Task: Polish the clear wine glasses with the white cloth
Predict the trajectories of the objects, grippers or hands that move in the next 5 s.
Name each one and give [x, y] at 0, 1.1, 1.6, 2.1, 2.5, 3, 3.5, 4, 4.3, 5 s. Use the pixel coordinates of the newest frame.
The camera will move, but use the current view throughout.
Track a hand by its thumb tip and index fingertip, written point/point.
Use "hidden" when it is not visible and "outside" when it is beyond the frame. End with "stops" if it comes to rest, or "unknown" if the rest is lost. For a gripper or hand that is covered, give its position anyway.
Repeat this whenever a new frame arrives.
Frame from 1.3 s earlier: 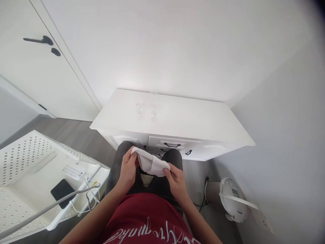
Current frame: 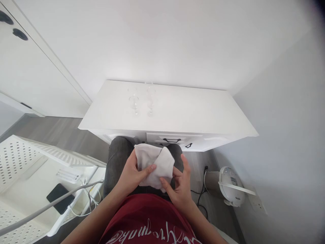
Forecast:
white cloth: [154, 165] [164, 166] [169, 162] [172, 161] [188, 106] [173, 89] [174, 88] [175, 87] [175, 87] [184, 92]
clear wine glass: [150, 108] [150, 108] [150, 108] [153, 104] [172, 92] [168, 87] [171, 85] [173, 84] [173, 84] [181, 92]
left hand: [155, 164]/[148, 151] [138, 139]/[140, 139] [146, 108]/[146, 107] [149, 101]/[154, 102] [180, 90]/[177, 88] [171, 85]/[171, 83] [172, 84]/[167, 85] [172, 84]/[175, 83] [174, 85]/[174, 83] [177, 87]/[178, 87]
right hand: [164, 177]/[181, 156] [168, 163]/[164, 161] [173, 160]/[170, 157] [177, 159]/[175, 156] [193, 107]/[192, 104] [173, 87]/[177, 81] [178, 86]/[179, 80] [178, 86]/[180, 80] [178, 86]/[179, 80] [189, 85]/[192, 83]

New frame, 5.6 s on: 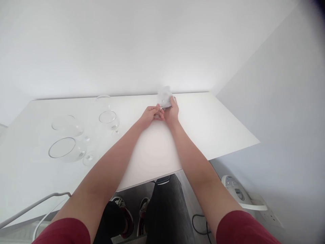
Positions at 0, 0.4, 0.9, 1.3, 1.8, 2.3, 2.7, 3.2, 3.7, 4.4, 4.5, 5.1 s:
white cloth: [165, 98] [167, 98] [170, 98] [164, 98] [163, 103] [166, 105] [171, 105] [165, 108] [168, 107] [158, 112] [158, 112] [164, 105]
clear wine glass: [163, 100] [163, 101] [166, 102] [162, 103] [162, 103] [163, 102] [167, 103] [166, 101] [172, 100] [151, 99] stops
left hand: [160, 102]/[162, 112] [160, 102]/[158, 114] [165, 106]/[161, 117] [161, 106]/[161, 114] [162, 104]/[160, 114] [163, 104]/[161, 115] [164, 107]/[159, 117] [164, 105]/[162, 115] [166, 108]/[166, 111] unknown

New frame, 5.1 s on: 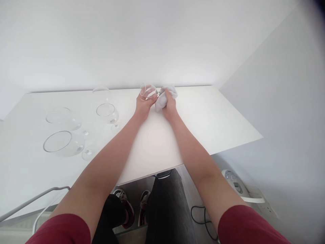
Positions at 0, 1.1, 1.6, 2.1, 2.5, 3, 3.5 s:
white cloth: [164, 98] [170, 101] [164, 100] [169, 99] [172, 97] [165, 99] [158, 104]
clear wine glass: [150, 91] [149, 91] [144, 90] [145, 90] [156, 88] [162, 92] [158, 90]
left hand: [157, 96]/[152, 87] [154, 90]/[157, 89] [137, 84]/[149, 84] [138, 85]/[148, 85] [154, 90]/[152, 87] [160, 94]/[162, 96] [156, 92]/[151, 93]
right hand: [166, 88]/[164, 90] [174, 82]/[166, 96] [160, 89]/[158, 93] [181, 85]/[169, 93] [170, 87]/[170, 93] [173, 84]/[160, 93] [166, 87]/[156, 92]

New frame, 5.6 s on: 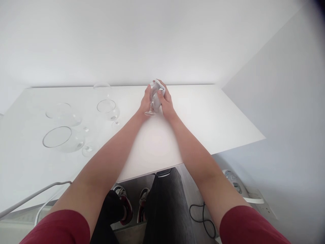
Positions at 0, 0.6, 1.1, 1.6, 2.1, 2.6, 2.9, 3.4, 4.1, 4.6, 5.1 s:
white cloth: [158, 94] [174, 98] [172, 98] [168, 100] [167, 100] [155, 99] [152, 97] [151, 92] [170, 88] [170, 91] [173, 88]
clear wine glass: [154, 94] [168, 98] [165, 91] [159, 87] [146, 87] [145, 89] [143, 86] [145, 86] [152, 86] [160, 91] [167, 89]
right hand: [160, 89]/[155, 82] [183, 87]/[173, 91] [184, 85]/[174, 87] [171, 86]/[170, 91] [167, 85]/[166, 89] [157, 92]/[158, 91] [153, 95]/[154, 89] [149, 99]/[149, 85] [173, 86]/[170, 87] [171, 86]/[172, 84] [174, 86]/[174, 81]

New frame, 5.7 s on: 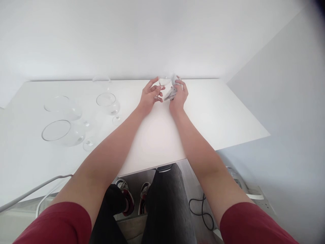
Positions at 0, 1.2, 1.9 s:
white cloth: [173, 89] [171, 100] [172, 100]
clear wine glass: [166, 85] [178, 84] [180, 85]
left hand: [163, 86]/[161, 78] [151, 85]/[154, 89] [164, 98]/[165, 104]
right hand: [178, 81]/[172, 80] [173, 89]/[173, 92] [175, 93]/[175, 93]

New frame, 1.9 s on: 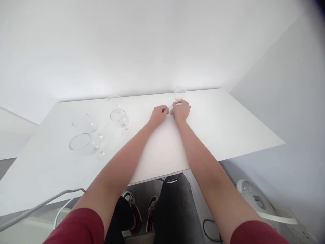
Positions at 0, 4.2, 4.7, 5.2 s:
white cloth: [173, 110] hidden hidden [172, 122]
clear wine glass: [120, 119] hidden hidden [139, 141]

